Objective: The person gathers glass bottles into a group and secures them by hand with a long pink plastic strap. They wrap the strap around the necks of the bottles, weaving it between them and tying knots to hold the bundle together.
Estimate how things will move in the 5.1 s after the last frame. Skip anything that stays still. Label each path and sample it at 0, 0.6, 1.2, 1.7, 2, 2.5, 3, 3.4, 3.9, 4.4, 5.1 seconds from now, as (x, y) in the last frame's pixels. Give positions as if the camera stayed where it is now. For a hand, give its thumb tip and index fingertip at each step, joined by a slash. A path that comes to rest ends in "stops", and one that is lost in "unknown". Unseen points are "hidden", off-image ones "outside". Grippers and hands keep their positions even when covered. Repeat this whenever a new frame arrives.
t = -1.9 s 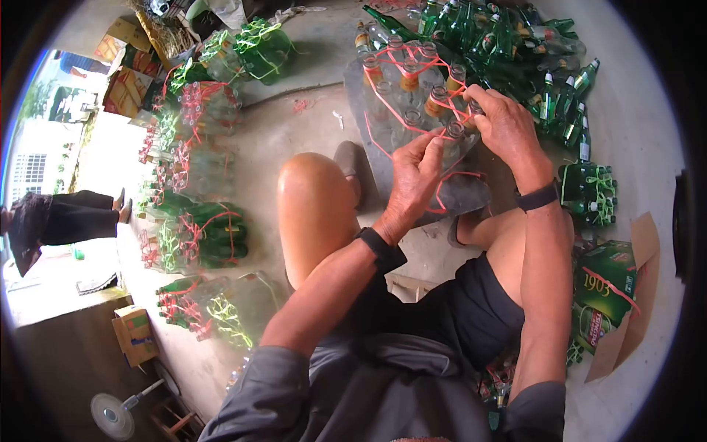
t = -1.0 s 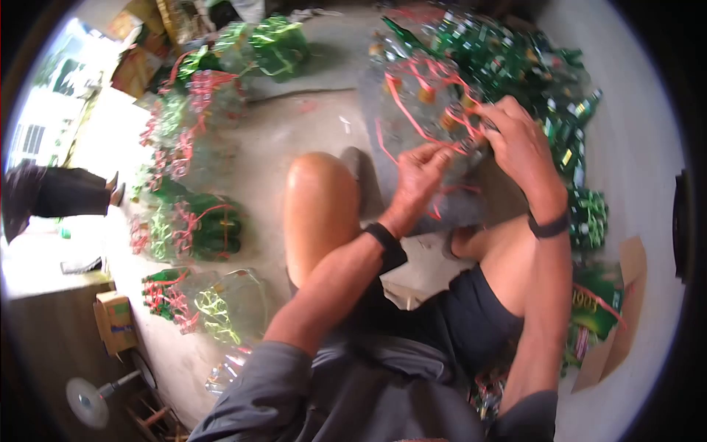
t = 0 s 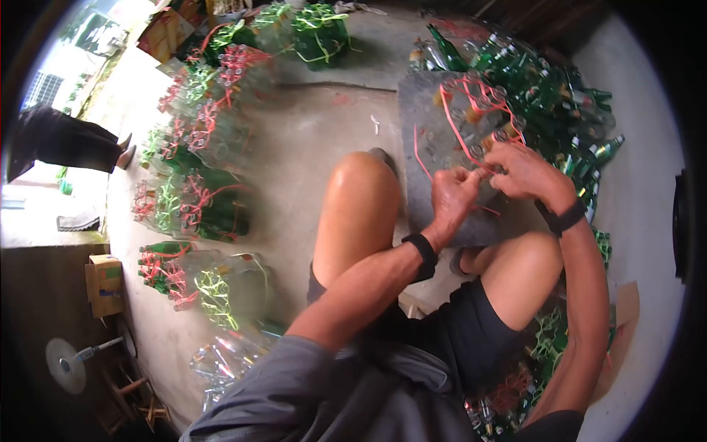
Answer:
left hand: (482, 168)/(475, 188) (482, 170)/(476, 186) (487, 170)/(481, 181) (487, 170)/(485, 177) (488, 170)/(487, 175) (487, 169)/(486, 179) (485, 170)/(483, 179) (479, 169)/(475, 180) (471, 170)/(471, 175) (470, 168)/(466, 170) (477, 162)/(472, 163)
right hand: (497, 183)/(490, 169) (499, 175)/(503, 166) (501, 168)/(502, 150) (527, 160)/(538, 154) (523, 135)/(531, 129) (509, 120)/(515, 121) (499, 124)/(500, 127) (500, 129)/(500, 132) (490, 156)/(502, 124) (486, 166)/(502, 126) (488, 163)/(499, 125)

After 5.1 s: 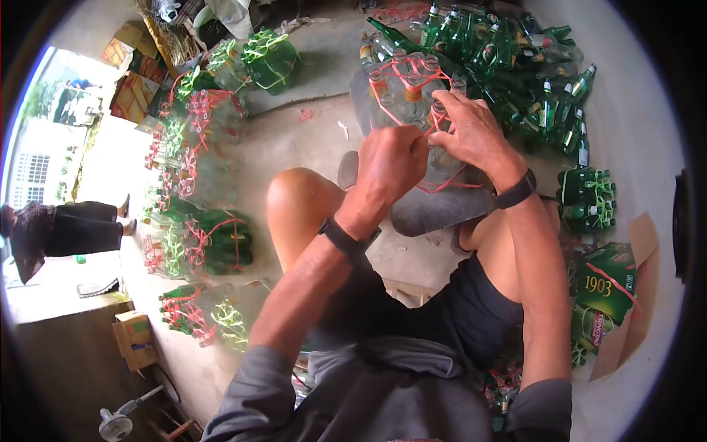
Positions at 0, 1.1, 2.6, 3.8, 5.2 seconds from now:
pink plastic strap: (426, 130) (420, 132) (423, 133) (423, 134) (408, 140)
bundle of clear glass bottles: (413, 105) (420, 113) (420, 112) (408, 119) (390, 120)
left hand: (417, 138)/(415, 141) (405, 121)/(402, 114) (404, 123)/(410, 141) (425, 138)/(429, 133) (413, 143)/(412, 160)
right hand: (438, 135)/(436, 94) (434, 140)/(440, 114) (447, 148)/(460, 134) (469, 125)/(469, 108) (420, 138)/(416, 136)

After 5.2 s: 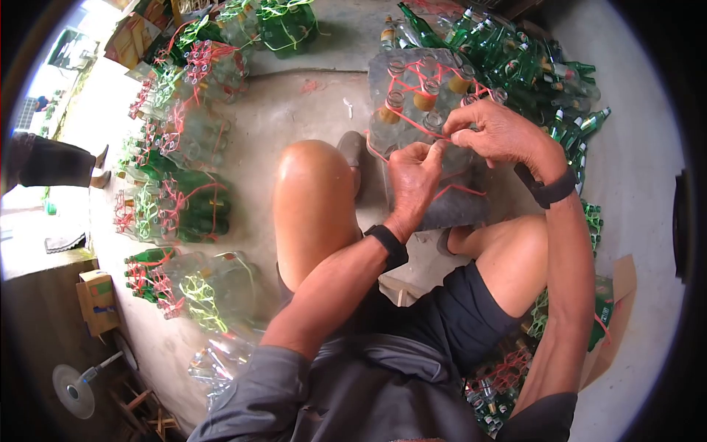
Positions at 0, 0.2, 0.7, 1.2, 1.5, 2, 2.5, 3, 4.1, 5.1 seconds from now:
pink plastic strap: (440, 137) (437, 137) (439, 138) (438, 135) (441, 135) (447, 135) (454, 135) stops
left hand: (443, 141)/(435, 157) (444, 139)/(435, 159) (441, 140)/(435, 158) (437, 142)/(435, 155) (441, 144)/(438, 155) (447, 143)/(444, 152) (451, 142)/(449, 147) (452, 142)/(451, 143) (456, 139)/(460, 136) (455, 140)/(459, 134)
right hand: (459, 139)/(451, 135) (460, 145)/(451, 141) (462, 150)/(445, 140) (463, 152)/(455, 142) (468, 142)/(463, 131) (473, 132)/(471, 117) (493, 128)/(495, 116) (495, 132)/(518, 125) (493, 99)/(508, 102) (466, 88)/(475, 95)

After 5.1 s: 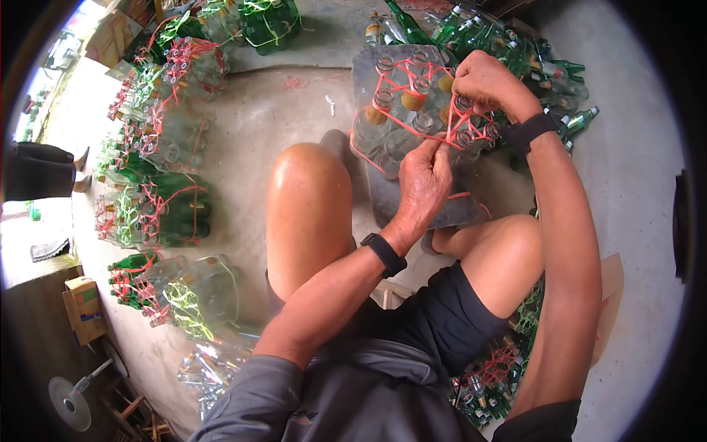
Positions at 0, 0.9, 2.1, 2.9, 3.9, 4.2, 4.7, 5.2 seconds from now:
pink plastic strap: (446, 138) (426, 143) (422, 141) (422, 136) (439, 134) (428, 131) (423, 132) (417, 134)
bundle of clear glass bottles: (415, 115) (417, 119) (421, 121) (432, 122) (433, 120) (437, 122) (435, 124) (432, 125)
left hand: (443, 143)/(447, 137) (415, 150)/(418, 149) (415, 149)/(413, 157) (413, 147)/(410, 146) (427, 128)/(423, 132) (422, 103)/(420, 104) (395, 107)/(389, 109) (400, 125)/(398, 129)
right hand: (456, 88)/(465, 95) (442, 143)/(461, 92) stops

